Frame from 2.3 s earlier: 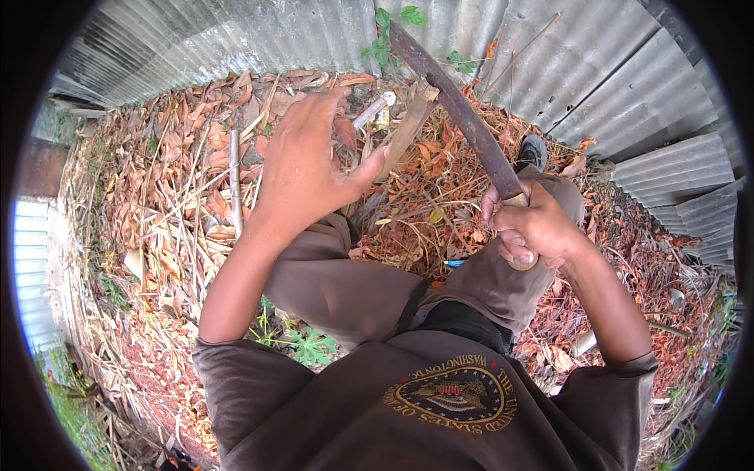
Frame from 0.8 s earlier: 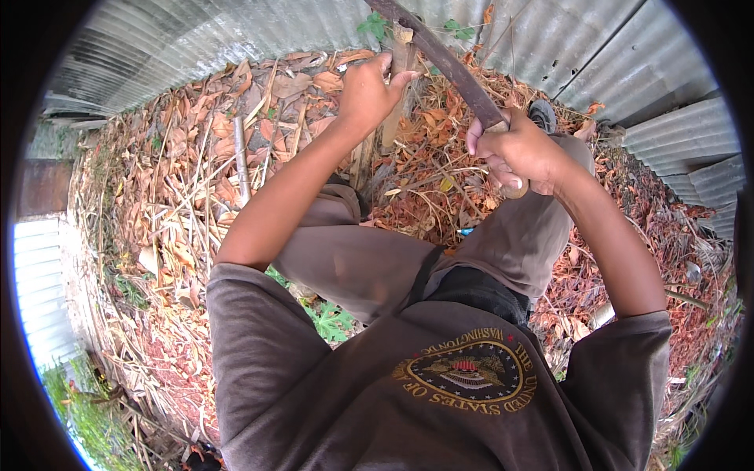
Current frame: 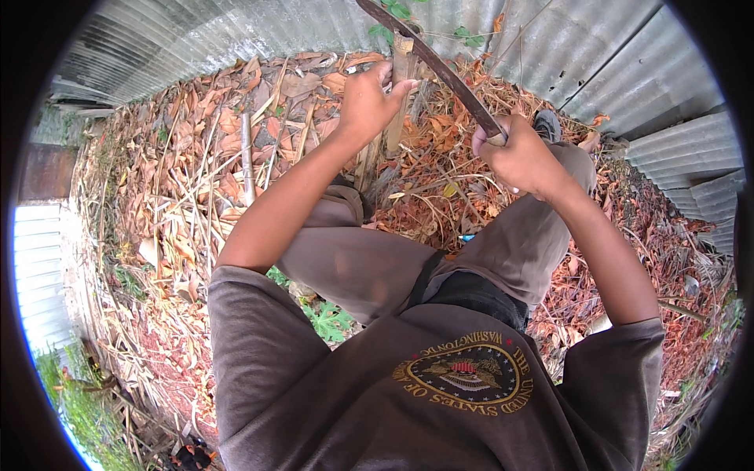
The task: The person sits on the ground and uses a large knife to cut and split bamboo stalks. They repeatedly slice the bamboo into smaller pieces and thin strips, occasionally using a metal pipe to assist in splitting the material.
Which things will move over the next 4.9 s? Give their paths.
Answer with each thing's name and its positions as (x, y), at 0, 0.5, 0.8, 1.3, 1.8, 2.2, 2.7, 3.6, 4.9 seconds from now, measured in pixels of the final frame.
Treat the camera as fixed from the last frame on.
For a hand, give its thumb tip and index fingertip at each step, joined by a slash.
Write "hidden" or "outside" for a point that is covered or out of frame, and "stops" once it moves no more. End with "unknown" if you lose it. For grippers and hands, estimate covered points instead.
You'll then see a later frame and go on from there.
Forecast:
large rusty machete: (447, 75) (457, 72) (462, 76) (455, 68) (447, 90) (431, 125) (358, 128) (362, 111) (372, 143)
partly split bamboo stalk: (399, 97) (401, 100) (408, 95) (410, 89) (401, 90) (395, 97) (335, 113) (343, 74) (347, 82)
left hand: (416, 84)/(400, 76) (419, 89)/(397, 81) outside outside (424, 3)/outside (380, 71)/(385, 25) (344, 79)/(336, 66) (321, 38)/(303, 39) (327, 49)/(308, 54)
right hand: (481, 148)/(480, 154) (495, 141)/(497, 138) (505, 143)/(504, 146) (501, 139)/(503, 145) (490, 145)/(492, 149) (467, 163)/(468, 163) (422, 165)/(422, 160) (398, 161)/(397, 157) (409, 180)/(404, 175)

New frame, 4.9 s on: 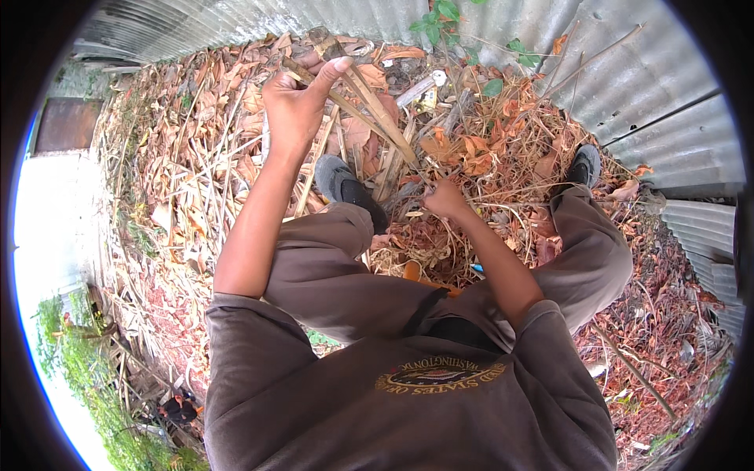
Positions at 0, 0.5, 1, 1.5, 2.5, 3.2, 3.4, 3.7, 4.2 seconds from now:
large rusty machete: (398, 153) (400, 145) (404, 164) (422, 178) (424, 142) (423, 167) (424, 176) (421, 174) (418, 173)
partly split bamboo stalk: (370, 106) (386, 98) (379, 101) (374, 108) (352, 62) (372, 79) (384, 81) (386, 75) (363, 85)
left hand: (347, 64)/(327, 63) (358, 58)/(344, 48) (345, 57)/(329, 51) (343, 80)/(326, 72) outside (393, 26)/(385, 18) (393, 43)/(384, 32) (360, 43)/(361, 21) (353, 51)/(347, 44)
right hand: (430, 201)/(427, 192) (424, 207)/(424, 204) (407, 196)/(410, 187) (431, 210)/(437, 210) (433, 172)/(441, 168) (426, 196)/(426, 196) (423, 202)/(423, 202) (419, 205)/(420, 204) (415, 200)/(420, 199)

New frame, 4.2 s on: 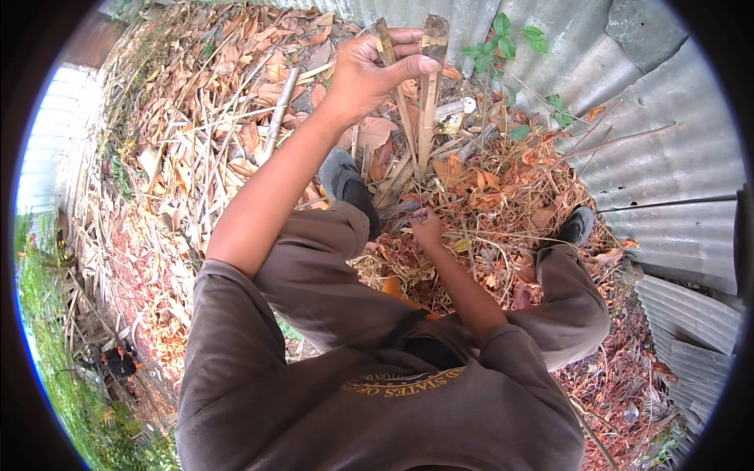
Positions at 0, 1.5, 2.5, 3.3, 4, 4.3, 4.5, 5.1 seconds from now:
large rusty machete: (422, 191) (438, 143) (425, 150) (419, 202) (408, 199) (408, 191) (406, 192) (408, 81)
partly split bamboo stalk: (426, 100) (440, 49) (458, 63) (427, 101) (462, 130) (432, 117) (438, 114) (400, 4)
left hand: (431, 64)/(423, 52) (174, 39)/(214, 14) (436, 175)/(425, 193) (404, 202)/(395, 201) (390, 222)/(382, 210) (378, 219)/(370, 209) (379, 217)/(372, 207) (391, 119)/(375, 112)
right hand: (412, 216)/(416, 216) (437, 171)/(445, 179) (401, 195)/(414, 187) (400, 244)/(418, 228) (488, 344)/(499, 326) (489, 383)/(497, 370) (496, 381)/(503, 372) (499, 375)/(508, 377)

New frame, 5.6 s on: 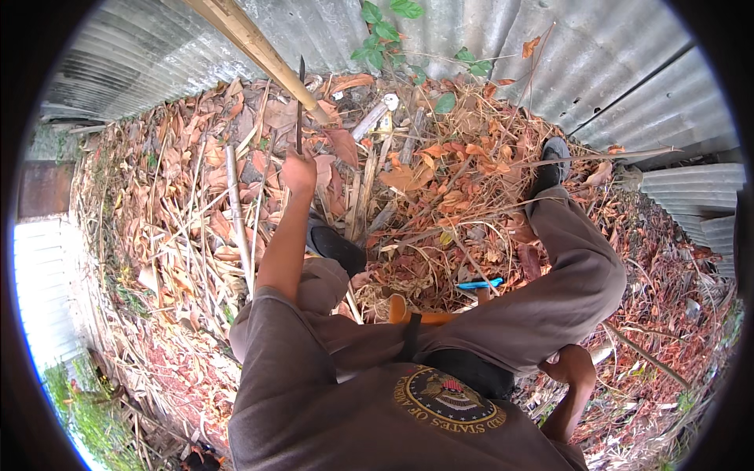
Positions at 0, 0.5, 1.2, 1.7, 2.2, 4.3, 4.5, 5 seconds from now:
large rusty machete: (299, 118) (316, 160) (333, 177) (407, 196) (420, 204) (393, 227) (393, 227) (405, 215)
partly split bamboo stalk: (262, 53) (261, 113) (300, 90) (308, 74) (322, 72) (359, 170) (339, 154) (358, 95)
left hand: (308, 150)/(298, 153) (328, 192)/(316, 197) (346, 199)/(327, 198) (409, 234)/(396, 219) (424, 263)/(404, 236) (391, 160)/(360, 114) (350, 107)/(333, 76) (238, 91)/(268, 59)
right hand: (541, 366)/(558, 360) (543, 364)/(565, 356) (477, 337)/(487, 314) (442, 254)/(427, 252) (419, 258)/(407, 255) (417, 269)/(425, 262) (413, 266)/(423, 258) (423, 259)/(432, 257)

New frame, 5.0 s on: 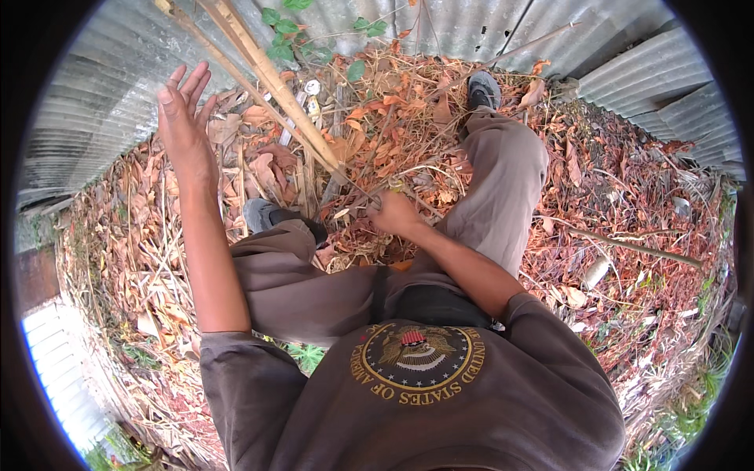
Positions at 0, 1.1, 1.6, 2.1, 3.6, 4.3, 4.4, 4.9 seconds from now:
large rusty machete: (342, 174) (258, 32) (265, 38) (298, 70) (288, 61) (283, 50) (288, 30) (290, 67)
partly split bamboo stalk: (273, 82) outside outside outside outside outside outside outside
left hand: (160, 85)/(184, 68) (292, 223)/(283, 177) (289, 221)/(280, 185) (276, 219)/(266, 178) (258, 225)/(254, 186) (264, 228)/(260, 183) (267, 229)/(265, 185) (261, 224)/(255, 187)
right hand: (369, 209)/(379, 207) (271, 62)/(285, 66) (283, 67)/(292, 74) (312, 100)/(319, 102) (296, 92)/(299, 95) (286, 85)/(293, 81) (286, 75)/(292, 72) (304, 94)/(310, 93)

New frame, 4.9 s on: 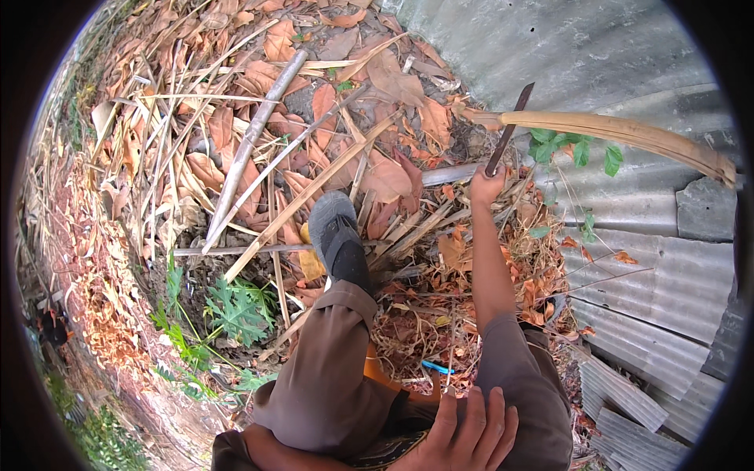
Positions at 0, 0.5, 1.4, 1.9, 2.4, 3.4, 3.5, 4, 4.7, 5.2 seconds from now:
large rusty machete: (507, 133) (508, 153) (608, 128) (530, 132) (500, 150) (506, 137) (521, 159) (471, 289) (427, 279) hidden
partly split bamboo stalk: (613, 130) (590, 120) (663, 146) (624, 118) (576, 102) (575, 73) (602, 101) (605, 327) (510, 260) (545, 340)
left hand: (482, 454)/(503, 412) (485, 464)/(510, 420) (482, 441)/(498, 395) (475, 448)/(501, 400) (482, 454)/(507, 402) (473, 431)/(506, 375) (473, 408)/(493, 351) (674, 340)/(648, 255) (550, 234)/(523, 215) (578, 335)/(563, 309)
right hand: (483, 164)/(486, 170) (489, 187)/(495, 184) (543, 136)/(548, 143) (503, 164)/(511, 165) (480, 190)/(486, 190) (483, 185)/(491, 185) (490, 211)/(498, 211) (461, 324)/(473, 323) (419, 302)/(428, 299) (540, 353)/(565, 319)

